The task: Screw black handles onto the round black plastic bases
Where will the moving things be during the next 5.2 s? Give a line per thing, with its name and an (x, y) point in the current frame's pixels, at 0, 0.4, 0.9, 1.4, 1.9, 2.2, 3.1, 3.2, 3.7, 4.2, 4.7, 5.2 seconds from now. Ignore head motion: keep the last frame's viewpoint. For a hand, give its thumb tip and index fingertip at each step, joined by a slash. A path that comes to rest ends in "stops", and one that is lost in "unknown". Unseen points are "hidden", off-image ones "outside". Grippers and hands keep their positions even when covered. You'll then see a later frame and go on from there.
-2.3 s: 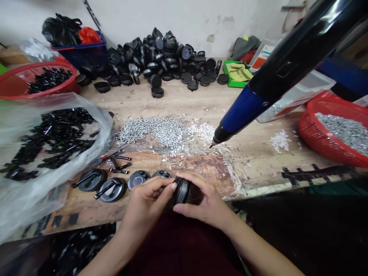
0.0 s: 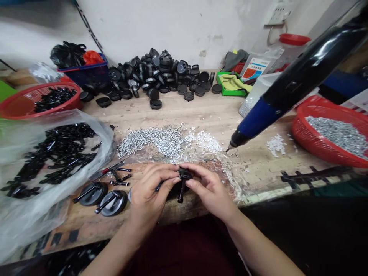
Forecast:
round black plastic base with handle: (181, 182) (183, 188) (184, 190) (182, 187) (181, 186) (184, 185) (130, 183) (116, 179) (111, 177) (115, 175) (111, 175) (112, 173)
left hand: (175, 178)/(178, 178) (175, 183)/(176, 183) (173, 190)/(182, 185) (173, 185)/(178, 181) (177, 187)/(179, 177) (180, 191)/(186, 178) (144, 184)/(133, 167) (126, 179)/(122, 168) (119, 174)/(121, 168) (122, 171)/(122, 166) (118, 171)/(118, 166) (119, 169)/(120, 165)
right hand: (187, 182)/(181, 166) (188, 184)/(177, 170) (189, 186)/(176, 172) (188, 185)/(178, 169) (188, 185)/(183, 169) (190, 185)/(187, 169) (146, 163)/(144, 167) (140, 151)/(138, 156) (139, 148)/(137, 150) (136, 150)/(136, 153) (138, 152)/(139, 154) (134, 150)/(133, 151)

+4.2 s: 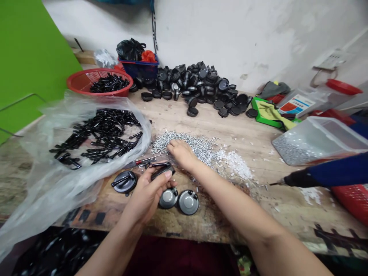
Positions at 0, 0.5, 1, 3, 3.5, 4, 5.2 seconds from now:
blue and black electric screwdriver: (331, 173) (331, 173) (331, 173) outside hidden hidden hidden
round black plastic base with handle: (162, 172) (157, 171) (157, 169) (223, 203) (217, 206) (215, 207) (213, 216)
left hand: (171, 171)/(167, 165) (166, 170)/(163, 164) (166, 168)/(163, 163) (229, 206)/(218, 195) (225, 207)/(215, 199) (224, 212)/(215, 202) (230, 225)/(219, 214)
right hand: (171, 150)/(168, 152) (172, 152)/(171, 155) (168, 149)/(167, 150) (315, 178)/outside unknown

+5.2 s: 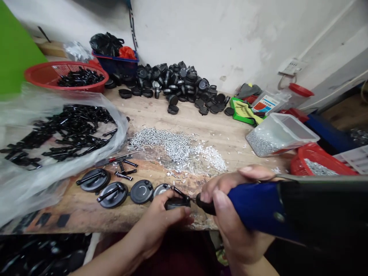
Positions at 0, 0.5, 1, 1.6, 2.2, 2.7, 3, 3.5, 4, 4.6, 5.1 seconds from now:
blue and black electric screwdriver: (293, 213) (298, 214) (278, 152) stops
round black plastic base with handle: (178, 202) (175, 201) (174, 206) (150, 176) (149, 170) (150, 166) stops
small black handle: hidden hidden hidden hidden hidden hidden hidden (149, 166) (161, 177) (157, 178) (163, 186)
left hand: (194, 209)/(188, 201) (190, 208)/(186, 199) (187, 216)/(184, 196) (158, 182)/(157, 171) (152, 172)/(152, 165) unknown
right hand: (215, 193)/(245, 176) (225, 191)/(263, 166) (204, 208)/(216, 192) (153, 166)/(151, 167) (151, 164)/(148, 165) (199, 158)/(191, 156) (193, 162)/(188, 162) (185, 166)/(183, 168) (173, 169)/(175, 169) (164, 180)/(164, 175) (161, 187)/(167, 176)

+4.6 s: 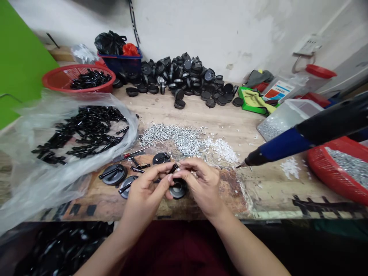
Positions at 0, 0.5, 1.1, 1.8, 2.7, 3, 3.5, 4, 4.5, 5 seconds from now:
round black plastic base: (178, 189) (178, 189) (182, 189) (183, 194) (180, 191) (181, 190) (188, 194) (189, 198) (191, 200) (204, 184)
small black handle: (173, 170) (179, 178) (181, 183) (184, 188) (184, 188) (184, 188) (183, 190) (184, 191) (192, 185) (200, 180)
left hand: (173, 177)/(174, 165) (179, 182)/(181, 177) (180, 186)/(182, 183) (181, 192)/(184, 189) (177, 198)/(182, 198) (176, 198)/(182, 193) (183, 192)/(184, 183) (184, 193)/(186, 187) (181, 202)/(189, 190) (177, 173)/(174, 167)
right hand: (179, 171)/(179, 166) (177, 178)/(181, 168) (186, 183)/(178, 177) (186, 193)/(183, 187) (186, 190)/(183, 188) (189, 191)/(183, 185) (178, 212)/(188, 179) (180, 214)/(187, 183) (181, 220)/(190, 183) (208, 190)/(203, 172)

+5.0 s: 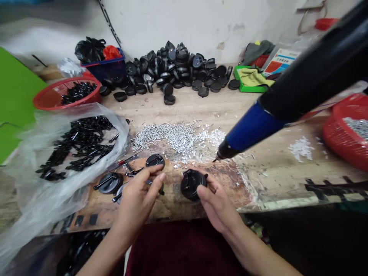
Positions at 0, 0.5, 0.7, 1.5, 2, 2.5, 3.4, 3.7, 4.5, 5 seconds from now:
round black plastic base: (193, 185) (197, 177) (200, 177) (203, 178) (200, 181) (201, 183) (190, 180) (140, 173) (110, 177) (127, 176)
small black handle: (189, 180) (200, 176) (202, 176) (203, 184) (199, 189) (201, 193) (187, 180) (135, 165) (106, 170) (122, 168)
left hand: (165, 176)/(163, 169) (178, 153)/(180, 155) (177, 155)/(178, 158) (195, 174)/(199, 172) (192, 178)/(196, 179) (190, 183)/(198, 182) (192, 205)/(185, 167) (150, 176)/(145, 161) (111, 177)/(119, 167) (134, 179)/(131, 162)
right hand: (196, 192)/(193, 171) (204, 187)/(201, 163) (206, 187)/(203, 163) (205, 184)/(205, 163) (202, 189)/(203, 165) (203, 190)/(203, 168) (189, 187)/(192, 166) (162, 160)/(157, 160) (150, 144)/(146, 145) (136, 163)/(128, 167)

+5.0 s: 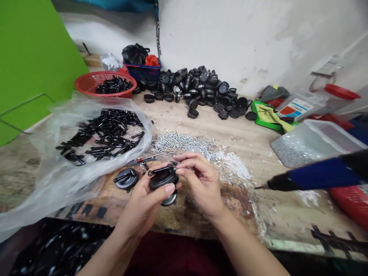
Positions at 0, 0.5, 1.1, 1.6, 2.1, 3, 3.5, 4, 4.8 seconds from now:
blue and black electric screwdriver: (322, 173) (322, 173) (322, 173) outside hidden hidden hidden outside outside
round black plastic base: (164, 178) (184, 186) (207, 200) (210, 202) (206, 199) (205, 200) (205, 200) (207, 204) (206, 209)
small black handle: (161, 169) (181, 175) (205, 190) (207, 193) (204, 192) (203, 192) (203, 192) (206, 196) (206, 202)
left hand: (172, 183)/(168, 165) (197, 194)/(186, 170) (222, 210)/(207, 184) (223, 212)/(214, 192) (221, 204)/(208, 189) (221, 199)/(208, 189) (220, 200)/(208, 190) (224, 205)/(213, 194) (224, 212)/(214, 204)
right hand: (181, 169)/(178, 172) (201, 179)/(202, 183) (215, 196)/(211, 180) (326, 177)/outside (335, 247)/(339, 246) unknown

